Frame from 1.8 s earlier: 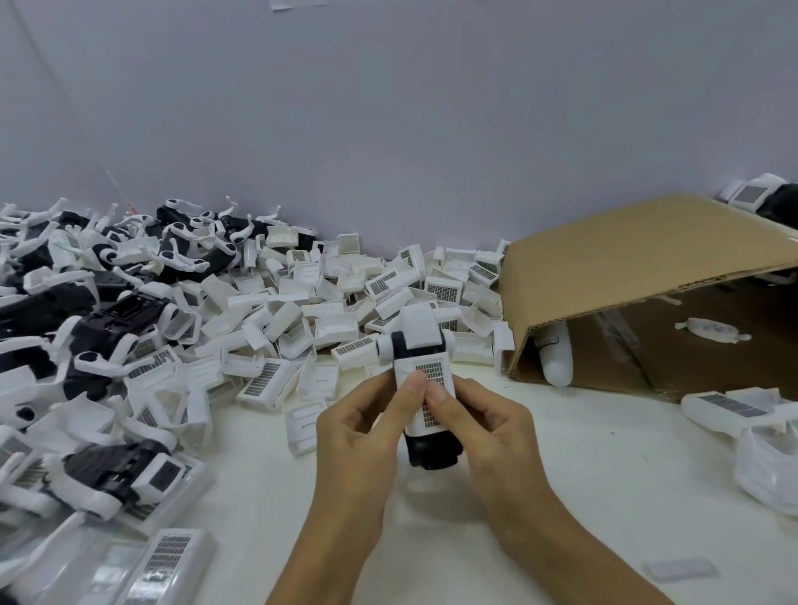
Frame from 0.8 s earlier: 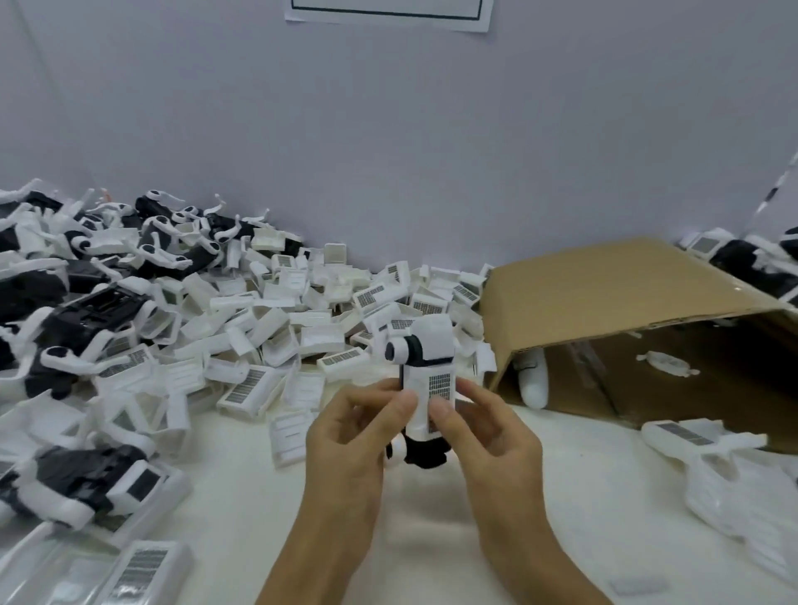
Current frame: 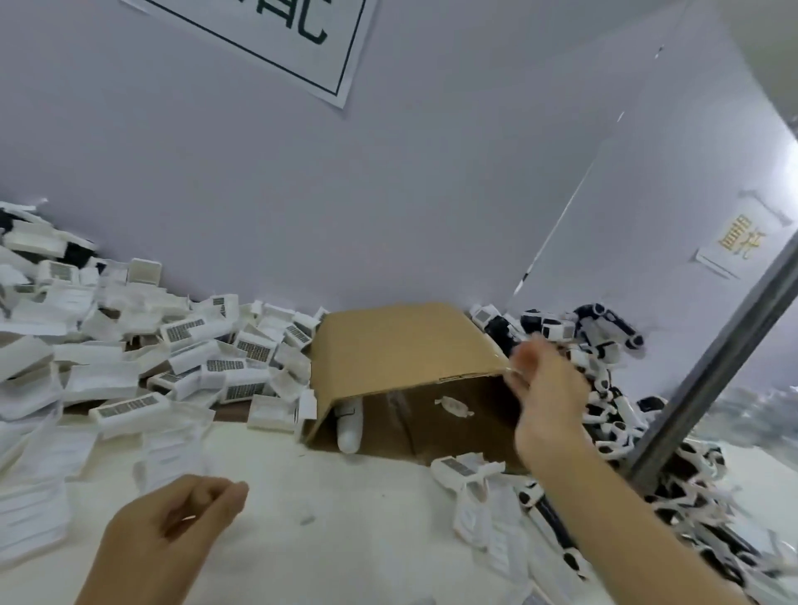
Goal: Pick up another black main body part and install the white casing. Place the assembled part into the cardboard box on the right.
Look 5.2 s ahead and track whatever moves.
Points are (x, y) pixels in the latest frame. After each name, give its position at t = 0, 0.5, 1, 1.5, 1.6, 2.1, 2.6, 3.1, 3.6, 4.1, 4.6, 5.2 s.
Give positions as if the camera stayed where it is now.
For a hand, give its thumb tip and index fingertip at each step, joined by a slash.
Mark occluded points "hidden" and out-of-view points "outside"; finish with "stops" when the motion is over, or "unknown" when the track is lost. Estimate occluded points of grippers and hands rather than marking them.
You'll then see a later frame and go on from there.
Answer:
black robot dog body with white legs: outside outside outside (218, 387) (251, 438) (173, 442) (216, 453) (214, 445) (251, 478) (225, 466) (170, 459) (168, 463)
left hand: (245, 494)/(227, 517) (226, 479)/(234, 501) outside (265, 440)/(190, 370) (283, 454)/(252, 434) (198, 459)/(185, 434) (225, 461)/(215, 440) (231, 467)/(214, 431) (244, 485)/(245, 461) (243, 466)/(200, 453) (122, 435)/(190, 437) (132, 436)/(203, 449)
right hand: (524, 345)/(514, 352) (255, 459)/(240, 491) (242, 452)/(233, 464) (281, 432)/(256, 428) (283, 435)/(265, 423) (175, 514)/(216, 440) (171, 526)/(205, 439) (188, 530)/(249, 409) (220, 489)/(248, 440) (288, 453)/(260, 422) (110, 600)/(146, 500) (167, 540)/(173, 536)

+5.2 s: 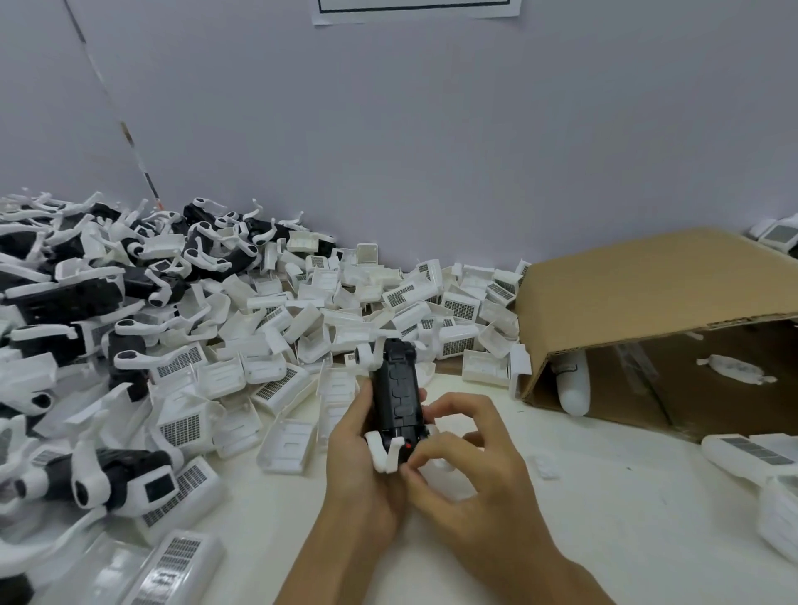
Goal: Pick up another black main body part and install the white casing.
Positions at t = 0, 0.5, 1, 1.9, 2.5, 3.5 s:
black robot dog body with white legs: (398, 399) (402, 398) (403, 398) (471, 393) (447, 406) (438, 412)
white casing with grid pattern: (287, 447) (287, 447) (287, 447) (350, 386) (400, 394) (415, 404)
left hand: (371, 377)/(425, 393) (378, 375)/(427, 390) (382, 376)/(430, 394) (358, 406)/(334, 342) (443, 412)/(366, 333) (442, 410)/(438, 385)
right hand: (407, 465)/(411, 463) (402, 468)/(400, 427) (402, 470)/(407, 454) (489, 391)/(462, 376) (442, 400)/(439, 370) (438, 407)/(424, 377)

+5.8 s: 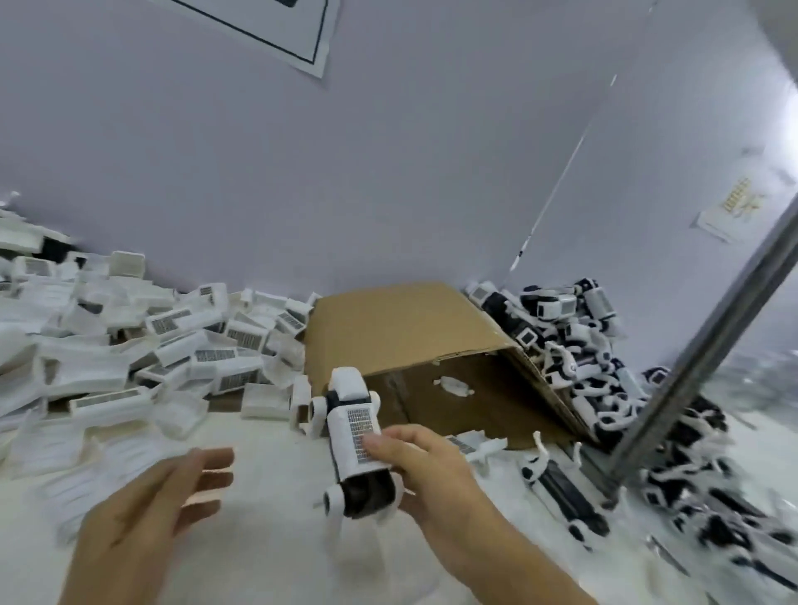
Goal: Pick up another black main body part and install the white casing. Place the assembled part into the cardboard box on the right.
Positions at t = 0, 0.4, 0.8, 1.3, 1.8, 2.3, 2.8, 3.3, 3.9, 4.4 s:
black robot dog body with white legs: (357, 447) (578, 207) (529, 276) hidden hidden hidden hidden hidden hidden hidden
black robot dog body with white legs: outside outside outside outside outside (140, 377) (164, 472) (230, 426) (120, 467) (162, 494)
white casing with grid pattern: (357, 437) (587, 198) (534, 273) hidden hidden hidden hidden hidden hidden hidden
left hand: (191, 454)/(229, 456) (215, 468)/(237, 474) (199, 462)/(224, 471) outside outside (139, 407)/(130, 347) (134, 438)/(158, 449) (41, 420)/(72, 471) (142, 450)/(156, 446) (169, 512)/(172, 449)
right hand: (354, 449)/(363, 448) (596, 189)/(595, 225) (234, 440)/(227, 471) (223, 443)/(215, 467) (216, 444)/(214, 479) (230, 424)/(203, 433) (172, 488)/(198, 425) (236, 435)/(248, 416) (105, 569)/(159, 471) (112, 569)/(169, 456)

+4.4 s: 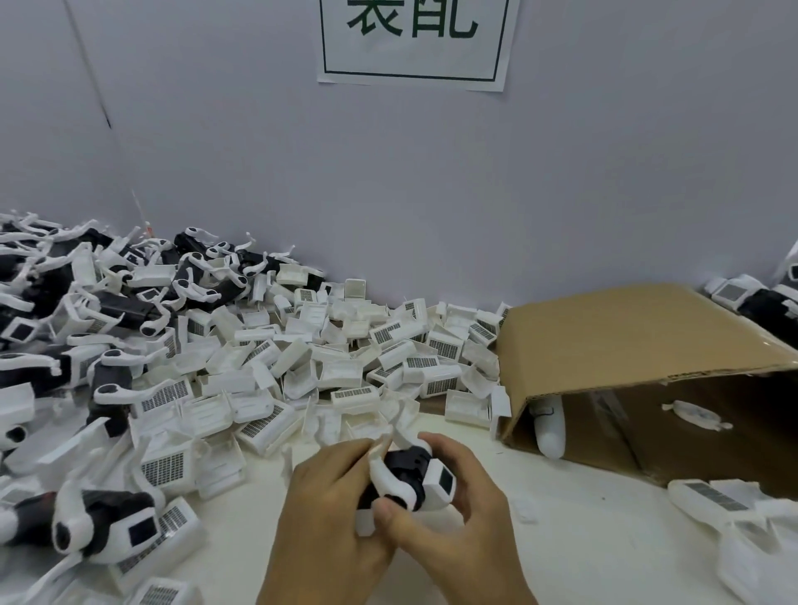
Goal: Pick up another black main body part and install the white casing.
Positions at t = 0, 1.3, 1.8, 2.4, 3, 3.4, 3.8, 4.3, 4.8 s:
black robot dog body with white legs: (399, 478) (355, 442) (355, 438) (313, 450) (351, 449) (361, 455) (366, 458) (382, 462) (482, 438)
white casing with grid pattern: (373, 438) (373, 438) (373, 438) (373, 438) (404, 450) (382, 458) (383, 451) (387, 460) (509, 427)
left hand: (402, 494)/(399, 441) (336, 430)/(405, 431) (335, 440)/(393, 428) (301, 428)/(317, 414) (356, 428)/(376, 413) (354, 433)/(373, 415) (366, 432)/(387, 420) (392, 454)/(394, 423) (372, 440)/(396, 438)
right hand: (370, 529)/(400, 446) (354, 526)/(363, 491) (365, 516)/(374, 471) (396, 469)/(382, 406) (434, 426)/(419, 415) (391, 468)/(383, 426) (377, 466)/(388, 419) (401, 438)/(387, 437) (485, 417)/(449, 414)

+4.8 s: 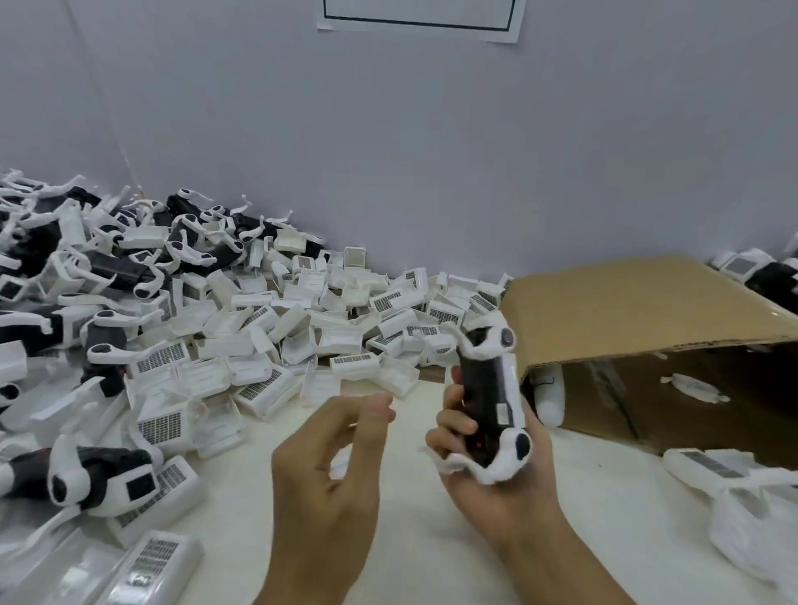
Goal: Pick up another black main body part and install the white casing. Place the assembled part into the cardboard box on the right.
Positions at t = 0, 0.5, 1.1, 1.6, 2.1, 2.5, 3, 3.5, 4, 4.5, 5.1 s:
black robot dog body with white legs: (487, 399) (367, 405) outside hidden hidden hidden hidden hidden hidden hidden hidden
black robot dog body with white legs: (121, 271) (121, 271) (121, 271) (121, 271) (121, 271) (112, 262) (365, 360) (371, 397) (337, 418) (353, 415) (354, 446)
white casing with grid pattern: (511, 393) (359, 410) outside hidden hidden hidden hidden hidden hidden hidden hidden
left hand: (374, 399)/(398, 399) (353, 399)/(354, 378) (411, 432)/(423, 449) (412, 433)/(425, 449) (322, 281)/(332, 281) (146, 289)/(164, 278) (375, 309)/(385, 299) (344, 406)/(349, 417) (327, 403)/(363, 421) (357, 443)/(352, 368) (361, 460)/(337, 404)
right hand: (487, 383)/(450, 379) (343, 446)/(370, 398) outside (468, 390)/(455, 417) (413, 408)/(399, 428) (405, 411)/(395, 441) (463, 381)/(401, 414) (372, 474)/(390, 381) (329, 478)/(348, 440) (342, 486)/(385, 363) (351, 463)/(380, 407)

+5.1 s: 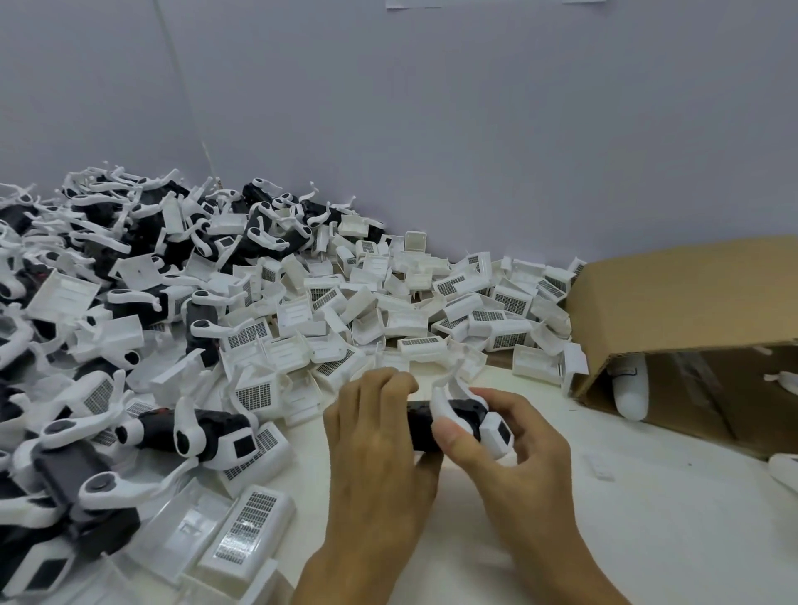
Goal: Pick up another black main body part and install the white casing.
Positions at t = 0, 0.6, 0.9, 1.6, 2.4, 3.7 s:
black robot dog body with white legs: (439, 424) (378, 423) (382, 409) (370, 406) (306, 375) (418, 395)
white casing with grid pattern: hidden hidden hidden hidden (418, 435) (434, 400)
left hand: (436, 439)/(417, 384) (364, 356)/(420, 383) (363, 362)/(422, 373) (359, 376)/(413, 381) (310, 341)/(243, 324) (438, 391)/(426, 331)
right hand: (440, 440)/(461, 389) (380, 502)/(429, 386) (380, 477)/(393, 443) (372, 478)/(383, 438) (398, 458)/(398, 441) (421, 415)/(451, 371)

